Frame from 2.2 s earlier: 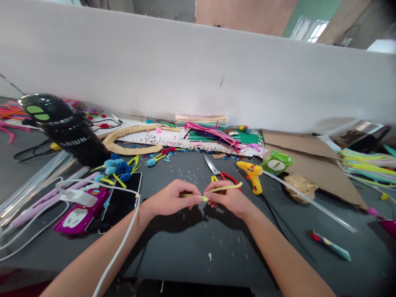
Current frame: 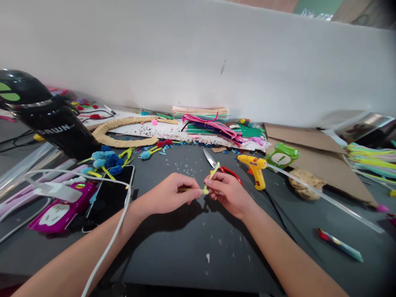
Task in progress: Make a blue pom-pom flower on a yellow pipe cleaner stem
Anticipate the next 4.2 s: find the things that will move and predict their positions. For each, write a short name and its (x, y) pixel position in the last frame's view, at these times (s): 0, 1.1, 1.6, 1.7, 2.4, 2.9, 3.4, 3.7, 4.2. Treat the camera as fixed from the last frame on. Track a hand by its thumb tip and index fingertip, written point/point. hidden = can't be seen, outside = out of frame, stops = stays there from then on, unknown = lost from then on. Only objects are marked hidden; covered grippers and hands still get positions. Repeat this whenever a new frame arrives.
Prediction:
yellow pipe cleaner: (209, 180) (201, 179) (201, 189) (201, 184) (202, 190) (200, 187) (199, 179) (204, 190) (203, 192)
left hand: (202, 192)/(197, 202) (197, 178)/(189, 193) (200, 191)/(190, 202) (199, 184)/(191, 197) (201, 186)/(191, 201) (199, 186)/(193, 200) (198, 173)/(191, 190) (203, 185)/(194, 201) (205, 191)/(196, 202)
right hand: (205, 182)/(205, 183) (202, 185)/(201, 188) (206, 187)/(200, 184) (207, 188)/(200, 182) (203, 189)/(200, 191) (207, 187)/(201, 182) (201, 192)/(203, 186) (201, 194)/(195, 195) (206, 185)/(203, 182)

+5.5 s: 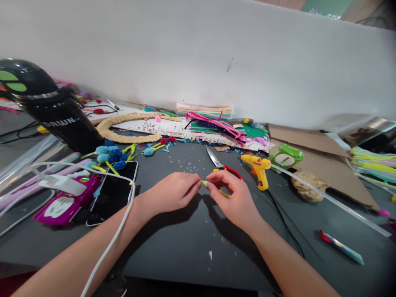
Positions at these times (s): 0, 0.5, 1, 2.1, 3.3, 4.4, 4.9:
yellow pipe cleaner: (205, 183) (207, 178) (209, 197) (208, 177) (204, 183) (205, 189) (207, 187)
left hand: (200, 185)/(197, 191) (202, 175)/(194, 188) (206, 193)/(194, 204) (204, 175)/(200, 189) (203, 183)/(204, 184) (200, 191)/(199, 191) (202, 189)/(201, 192)
right hand: (210, 186)/(209, 181) (204, 186)/(215, 180) (206, 193)/(210, 181) (215, 176)/(210, 173) (207, 182)/(208, 189) (205, 180)/(209, 194) (207, 184)/(210, 192)

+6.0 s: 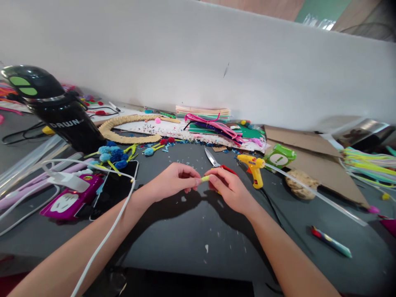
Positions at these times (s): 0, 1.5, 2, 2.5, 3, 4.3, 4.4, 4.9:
yellow pipe cleaner: (205, 179) (193, 160) (188, 153) (181, 146) (175, 138) (180, 143) stops
scissors with red and yellow handles: (217, 166) (217, 166) (213, 163) (221, 158) (205, 175) stops
left hand: (202, 181)/(202, 185) (190, 163)/(189, 171) (183, 160)/(186, 161) (173, 149)/(174, 153) (168, 144)/(167, 148) (172, 148)/(173, 151) stops
right hand: (211, 177)/(205, 180) (225, 186)/(230, 180) (222, 182)/(225, 176) (220, 179)/(224, 175) (201, 190)/(211, 193) stops

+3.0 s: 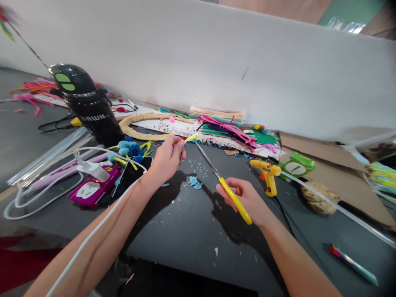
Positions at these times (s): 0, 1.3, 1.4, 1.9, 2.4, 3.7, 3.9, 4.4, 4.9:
yellow pipe cleaner: (192, 138) (197, 143) (197, 143) (197, 144) (197, 146) (199, 145) (199, 144) (200, 146) (202, 147)
left hand: (185, 143)/(183, 146) (189, 148)/(189, 151) (189, 148)/(189, 151) (189, 148)/(189, 152) (185, 151)/(190, 152) (190, 151)/(194, 153) (191, 151)/(194, 153) (191, 153)/(195, 153) (192, 155)/(196, 157)

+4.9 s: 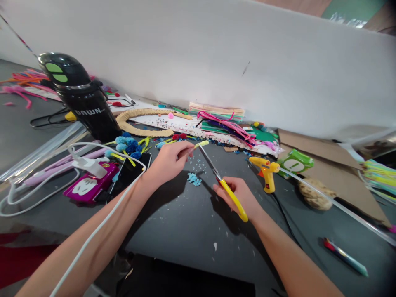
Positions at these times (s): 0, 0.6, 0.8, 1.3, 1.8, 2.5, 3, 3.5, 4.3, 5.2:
yellow pipe cleaner: (202, 144) (204, 146) (200, 146) (202, 148) (219, 172) (220, 176) (220, 178) (220, 177) (216, 178) (215, 179)
scissors with red and yellow handles: (218, 177) (216, 177) (221, 173) (233, 161) (247, 159) (249, 160) (249, 159) (251, 159) (247, 162) (244, 163)
left hand: (191, 152)/(195, 153) (195, 151)/(198, 154) (194, 151)/(196, 155) (195, 151)/(193, 159) (213, 173)/(208, 178) (219, 179)/(217, 181) (219, 179)/(215, 184) (220, 178)/(216, 184) (216, 181)/(215, 184) (211, 180)/(212, 183)
right hand: (211, 187)/(224, 195) (213, 186)/(226, 195) (214, 182)/(227, 192) (224, 170)/(235, 183) (228, 170)/(234, 174) (227, 173)/(234, 175) (225, 175)/(232, 178) (227, 175)/(235, 178) (221, 176)/(227, 179) (218, 176)/(229, 177)

